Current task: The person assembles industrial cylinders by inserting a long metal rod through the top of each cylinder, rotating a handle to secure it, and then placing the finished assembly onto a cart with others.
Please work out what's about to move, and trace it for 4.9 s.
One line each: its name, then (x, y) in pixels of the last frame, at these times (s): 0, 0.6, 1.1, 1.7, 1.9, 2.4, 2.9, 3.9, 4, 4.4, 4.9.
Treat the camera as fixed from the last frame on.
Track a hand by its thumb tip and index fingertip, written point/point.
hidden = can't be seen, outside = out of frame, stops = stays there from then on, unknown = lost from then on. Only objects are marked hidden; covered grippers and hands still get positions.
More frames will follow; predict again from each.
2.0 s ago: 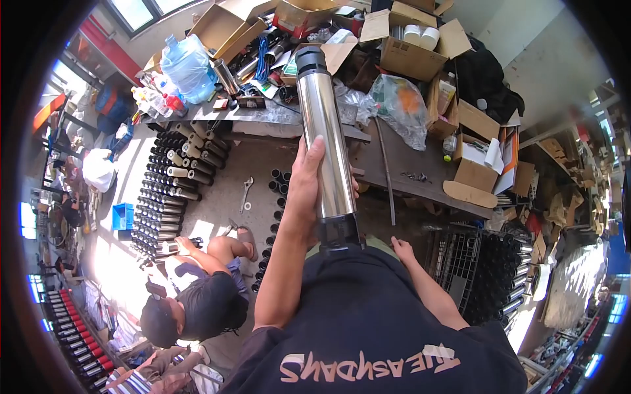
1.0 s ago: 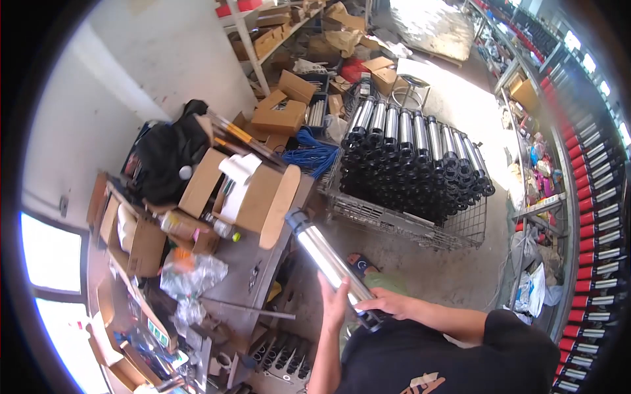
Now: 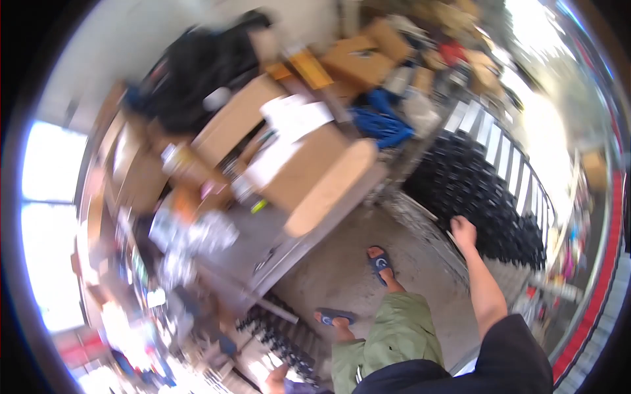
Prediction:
steel cylinder with black end caps: hidden hidden (326, 370) outside (164, 385) (156, 357) (160, 363) (166, 351) (161, 353) (164, 350) (169, 347)
long dark metal rod: (251, 294) hidden hidden (244, 279) (258, 296) (242, 337) (177, 385) (140, 298) (143, 378) (138, 317) (144, 260)
left hand: (306, 384)/(310, 387) (323, 363)/(317, 369) (331, 369)/(337, 372) outside (160, 381)/(147, 378) (137, 343)/(134, 342) (166, 368)/(147, 350) (155, 346)/(150, 344) (149, 349)/(140, 346) (151, 341)/(145, 339) (155, 341)/(151, 342)
right hand: (454, 221)/(455, 219) (299, 267)/(307, 256) (288, 273)/(294, 271) (312, 274)/(327, 274) (335, 300)/(354, 298) (329, 351)/(345, 352) (253, 373)/(247, 365) (177, 250)/(173, 260) (198, 381)/(193, 379) outside (138, 216)/(144, 204)

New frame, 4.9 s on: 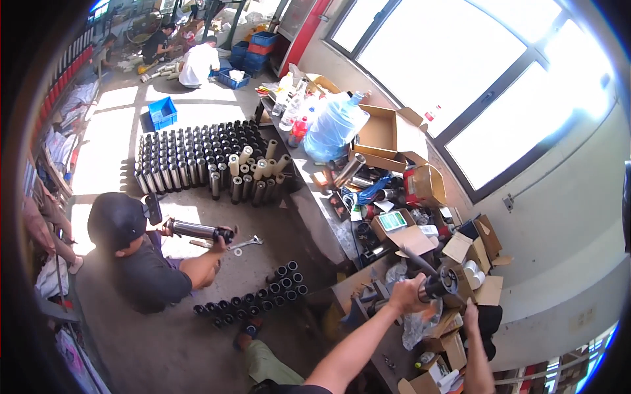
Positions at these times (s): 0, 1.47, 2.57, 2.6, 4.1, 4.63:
steel cylinder with black end caps: (409, 297) (415, 291) (424, 299) (423, 299) (415, 298) (415, 298)
long dark metal rod: (434, 275) hidden (441, 301) (440, 291) (441, 283) (441, 307)
left hand: (429, 300)/(422, 283) (429, 301)/(425, 279) (441, 307)/(436, 289) (441, 306)/(436, 289) (422, 259)/(415, 259) (433, 254)/(428, 252)
right hand: (466, 304)/(464, 305) (344, 242)/(346, 239) (466, 250)/(466, 245) (476, 264)/(476, 259) (469, 299)/(472, 300) (462, 359)/(460, 366)

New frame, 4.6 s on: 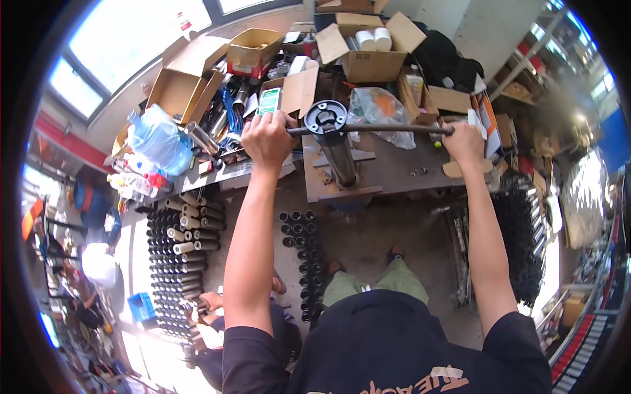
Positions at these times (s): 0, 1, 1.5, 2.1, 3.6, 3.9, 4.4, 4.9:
steel cylinder with black end caps: (336, 153) (322, 160) (377, 202) (360, 201) (326, 149) (342, 149) stops
long dark metal rod: (363, 127) (422, 129) (407, 196) (407, 182) (388, 184) (352, 197) (319, 177) (317, 104)
left hand: (290, 117)/(284, 124) (327, 185)/(310, 158) (349, 195)/(383, 202) (341, 199)/(362, 192) (350, 153)/(324, 126) (304, 252)/(302, 222) (326, 283)/(313, 293) (305, 167)/(292, 178)
right hand: (446, 125)/(453, 130) (483, 135)/(490, 140) (434, 235)/(437, 241) (433, 222)/(438, 233) (425, 271)/(441, 283) (319, 292)/(328, 309) (342, 92)/(344, 68) (337, 57)/(336, 53)

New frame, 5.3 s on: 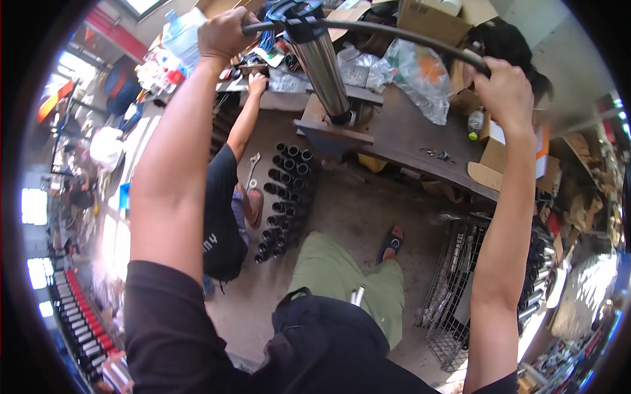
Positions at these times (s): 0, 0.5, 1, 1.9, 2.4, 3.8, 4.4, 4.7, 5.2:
steel cylinder with black end caps: (320, 67) (320, 67) (320, 67) (348, 151) (388, 117) (379, 124) (336, 79) (339, 70) (355, 71)
long dark metal rod: (365, 27) (413, 31) (520, 103) (519, 147) (469, 133) (471, 157) (492, 63) (474, 34) (503, 38)
left hand: (258, 20)/(247, 22) outside (298, 55)/(300, 33) (319, 143)/(341, 174) (350, 99)/(405, 127) (346, 109)/(397, 128) (323, 63)/(355, 73) (328, 52)/(349, 63) (342, 51)/(361, 59)
right hand: (474, 61)/(483, 58) (507, 97)/(523, 99) (470, 124)/(463, 127) (443, 223)/(442, 231) (423, 188)/(421, 198) (441, 225)/(441, 236) (476, 192)/(483, 204) (515, 127)/(520, 134) (544, 124)/(553, 130)

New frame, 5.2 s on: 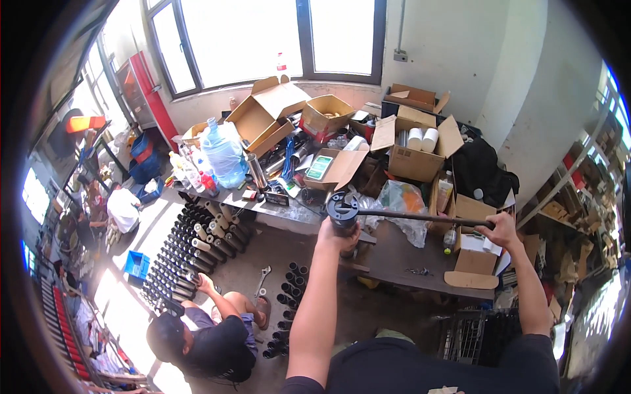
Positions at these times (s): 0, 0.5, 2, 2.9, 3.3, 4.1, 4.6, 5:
steel cylinder with black end caps: (345, 229) (345, 226) (353, 264) (334, 254) (335, 255) (333, 261) (336, 259) (342, 261)
long dark metal rod: (419, 218) (409, 219) (404, 259) (405, 271) stops
left hand: (337, 211)/(349, 217) (335, 208)/(346, 210) (335, 258)/(363, 261) (314, 254)/(345, 247) (320, 254)/(345, 241) (312, 252)/(344, 251) (321, 252)/(347, 248) (322, 248)/(353, 252)
right hand: (477, 233)/(487, 233) (449, 264)/(463, 268) (397, 291)/(397, 297) (407, 327)/(411, 331) (408, 327)/(412, 330) (404, 325)/(408, 326) (405, 326)/(409, 328) (405, 330)/(409, 331)

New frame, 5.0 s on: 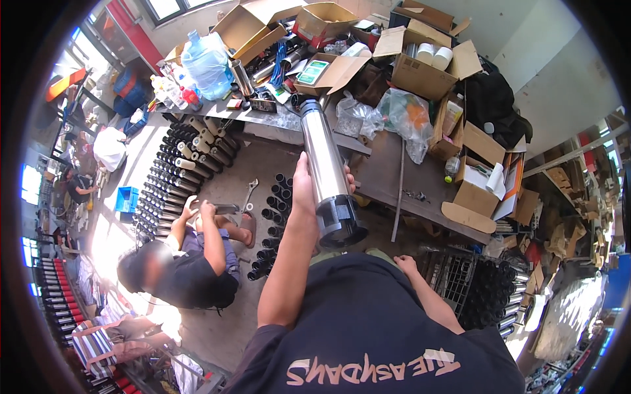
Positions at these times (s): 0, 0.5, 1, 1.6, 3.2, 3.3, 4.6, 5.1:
steel cylinder with black end caps: (326, 169) (353, 165) (466, 288) (459, 300) hidden hidden hidden hidden
steel cylinder with black end caps: hidden hidden hidden hidden (270, 275) (267, 262) (341, 122) (325, 120)
long dark metal rod: (400, 192) (400, 192) (400, 192) (400, 192) (409, 199) (413, 200) (401, 185) (316, 136)
left hand: (303, 153)/(340, 160) (333, 163)/(372, 152) (423, 261)/(426, 249) (336, 249)/(329, 252) (279, 293)/(273, 284) (283, 274)/(271, 260) (360, 120)/(352, 102) (348, 111)/(333, 94)
right hand: (394, 257)/(398, 260) (397, 253)/(398, 255) (444, 311)/(440, 309) (457, 313)/(459, 317) (413, 247)/(411, 252) (413, 247)/(411, 252) (417, 267)/(419, 277) (345, 239)/(357, 235)

